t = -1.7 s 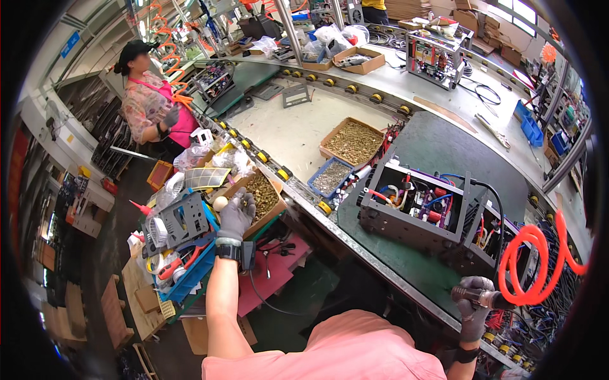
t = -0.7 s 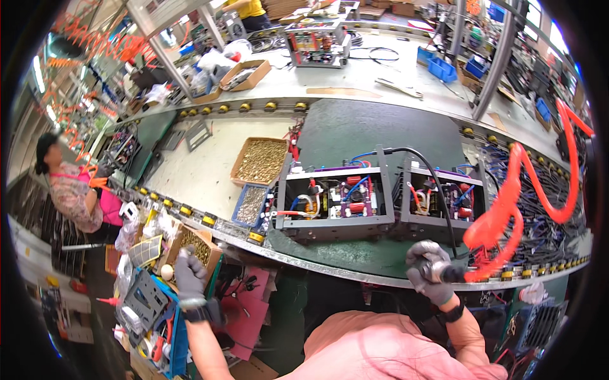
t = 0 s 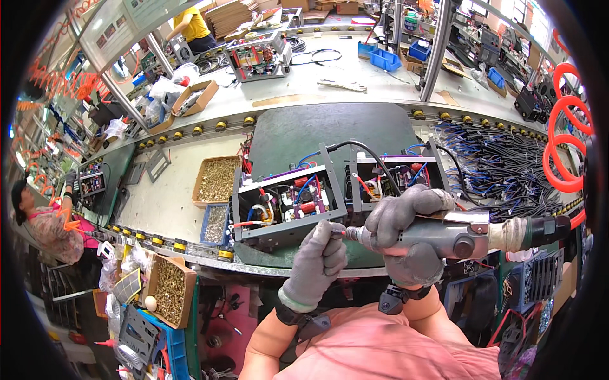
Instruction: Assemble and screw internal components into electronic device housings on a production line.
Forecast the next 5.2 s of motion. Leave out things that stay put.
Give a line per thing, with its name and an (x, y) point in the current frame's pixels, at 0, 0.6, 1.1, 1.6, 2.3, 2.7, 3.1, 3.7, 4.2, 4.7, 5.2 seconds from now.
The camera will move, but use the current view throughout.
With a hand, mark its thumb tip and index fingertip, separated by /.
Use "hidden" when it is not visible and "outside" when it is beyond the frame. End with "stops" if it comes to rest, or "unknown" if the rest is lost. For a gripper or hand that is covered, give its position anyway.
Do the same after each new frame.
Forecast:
silver pneumatic screwdriver: (447, 237) (444, 206) (450, 215) (430, 207) (353, 140) (323, 136) (311, 150) (259, 144) (300, 140) (397, 215) (395, 206)
small brass screw: (333, 232) (334, 224) (348, 231) (334, 238) hidden hidden hidden hidden hidden hidden hidden
left hand: (318, 221)/(338, 232) (284, 218)/(312, 227) (267, 200)/(255, 195) (270, 205)/(262, 200) (277, 209)/(276, 203) (277, 206)/(277, 199) (278, 206)/(275, 200) (278, 206)/(269, 200) (212, 207)/(218, 189) (285, 239)/(309, 242) (281, 238)/(301, 229)
right hand: (453, 238)/(419, 209) (445, 212)/(433, 156) (432, 228)/(428, 168) (406, 219)/(403, 168) (310, 155)/(316, 123) (291, 147)/(297, 128) (276, 165)/(283, 142) (244, 160)/(249, 146) (265, 161)/(262, 140) (362, 240)/(354, 184) (385, 209)/(370, 170)

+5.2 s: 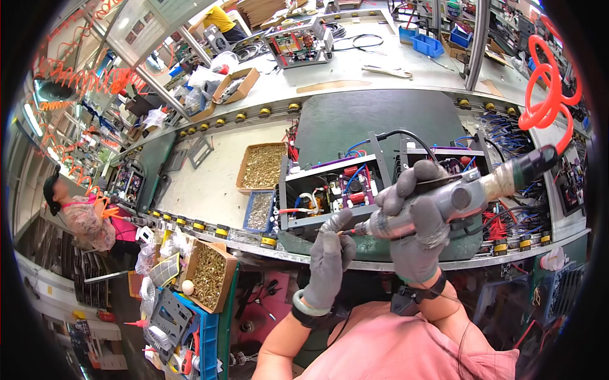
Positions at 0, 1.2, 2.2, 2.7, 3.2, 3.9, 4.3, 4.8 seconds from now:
silver pneumatic screwdriver: (445, 204) (436, 172) (302, 176) (423, 165) (534, 238) (541, 242) (548, 256) (545, 267)
left hand: (327, 229)/(348, 220) (320, 214)/(318, 211) (323, 217)/(326, 200) (292, 208)/(300, 193) (421, 224)/(432, 225) (424, 209)/(441, 226) (439, 198)/(454, 216) (439, 197)/(454, 211)
right hand: (436, 207)/(421, 164) (404, 180)/(403, 143) (290, 194)/(292, 171) (360, 197)/(362, 162) (523, 244)/(522, 198) (533, 249)/(534, 204) (544, 269)/(541, 212) (534, 283)/(547, 223)

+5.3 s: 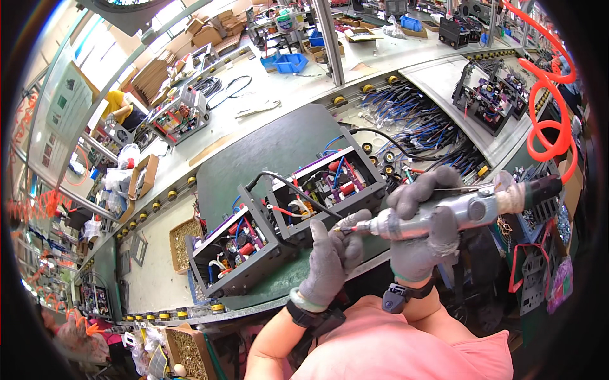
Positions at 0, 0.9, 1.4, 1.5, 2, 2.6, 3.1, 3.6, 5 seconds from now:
silver pneumatic screwdriver: (457, 211) (499, 210) (472, 206) (476, 206) (450, 182) (355, 128) (288, 133) (320, 126) (421, 216)
black power cable: (300, 192) (324, 127) (320, 123) stops
small brass screw: (338, 230) (393, 218) (361, 236) (366, 235) (344, 222) hidden hidden hidden hidden
left hand: (338, 222)/(362, 215) (294, 169)/(285, 162) (305, 199)/(294, 191) (306, 205)/(299, 195) (308, 200)/(298, 198) (311, 199)/(309, 192) (307, 199)/(300, 194) (311, 177)/(291, 167) (317, 246)/(327, 235)
right hand: (450, 216)/(441, 168) (505, 205)/(497, 167) (472, 206)/(459, 165) (474, 206)/(462, 167) (443, 177)/(430, 143) (323, 132)/(333, 123) (275, 150)/(283, 138) (290, 146)/(293, 124) (407, 230)/(398, 179)

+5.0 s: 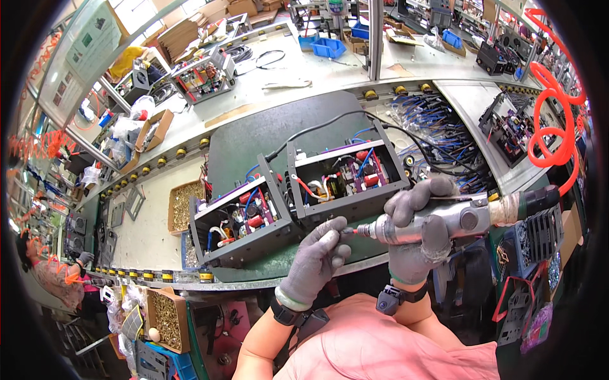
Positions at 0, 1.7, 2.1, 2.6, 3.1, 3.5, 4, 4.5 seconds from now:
silver pneumatic screwdriver: (452, 218) (477, 206) (471, 200) (425, 157) (389, 167) (398, 157) (380, 144) (366, 147)
small brass screw: (343, 231) (367, 229) (366, 224) hidden hidden hidden hidden hidden
left hand: (330, 231)/(342, 222) (330, 191)/(330, 186) (327, 195)/(321, 196) (331, 199)/(327, 198) (330, 200)/(330, 200) (335, 201)/(328, 201) (336, 199)/(333, 199) (340, 194)/(341, 191)
right hand: (439, 229)/(436, 179) (479, 199)/(471, 171) (466, 191)/(459, 166) (426, 161)/(405, 134) (351, 184)/(364, 145) (359, 174)/(371, 141) (346, 161)/(357, 129) (332, 164)/(339, 136)

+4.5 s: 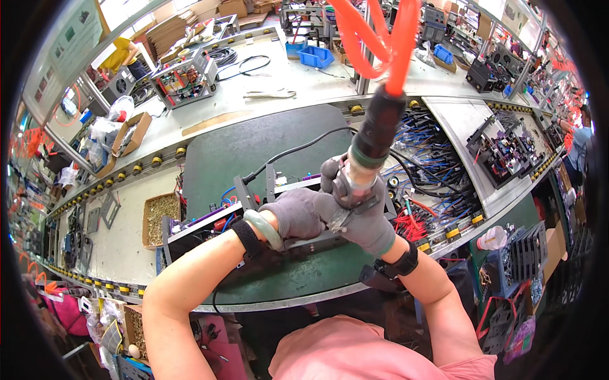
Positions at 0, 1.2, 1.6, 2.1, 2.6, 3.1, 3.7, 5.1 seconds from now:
silver pneumatic screwdriver: (357, 182) (420, 183) (382, 168) (386, 175) (392, 180) (395, 170) (380, 184) (142, 180)
left hand: (322, 221)/(323, 217) (324, 188)/(313, 169) (349, 185)/(334, 173) (336, 185)/(328, 157) (126, 271)/(125, 260) (170, 280)/(169, 273) (159, 257)/(164, 259) (163, 254)/(157, 244)
right hand: (318, 199)/(327, 168) (388, 211)/(388, 180) (369, 175)/(359, 169) (377, 173)/(367, 164) (390, 168)/(376, 161) (394, 159)/(379, 153) (380, 177)/(365, 168) (121, 206)/(119, 184)

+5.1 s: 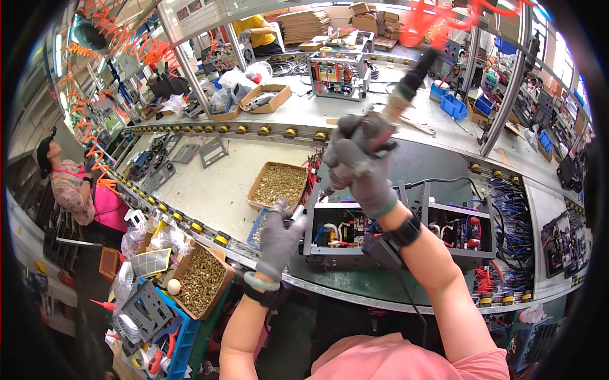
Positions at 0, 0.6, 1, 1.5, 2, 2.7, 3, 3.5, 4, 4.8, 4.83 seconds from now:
silver pneumatic screwdriver: (373, 141) (314, 139) (306, 142) (303, 146) (306, 158) (466, 194) (513, 226) (536, 242) (533, 251) (528, 281) (527, 282)
left hand: (300, 213)/(291, 201) (317, 224)/(310, 211) (320, 224)/(313, 213) (317, 221)/(308, 207) (315, 223)/(308, 210) (270, 237)/(265, 236) (263, 214)/(266, 216) (417, 240)/(428, 234) (424, 234)/(438, 244) (430, 234)/(442, 247) (430, 233)/(442, 247)
right hand: (337, 149)/(335, 130) (287, 157)/(297, 145) (284, 157)/(292, 144) (283, 159)/(291, 147) (282, 170)/(291, 156) (442, 215)/(439, 165) (499, 259)/(501, 194) (523, 248)/(526, 204) (523, 254)/(522, 217) (533, 299)/(531, 250) (531, 300)/(530, 251)

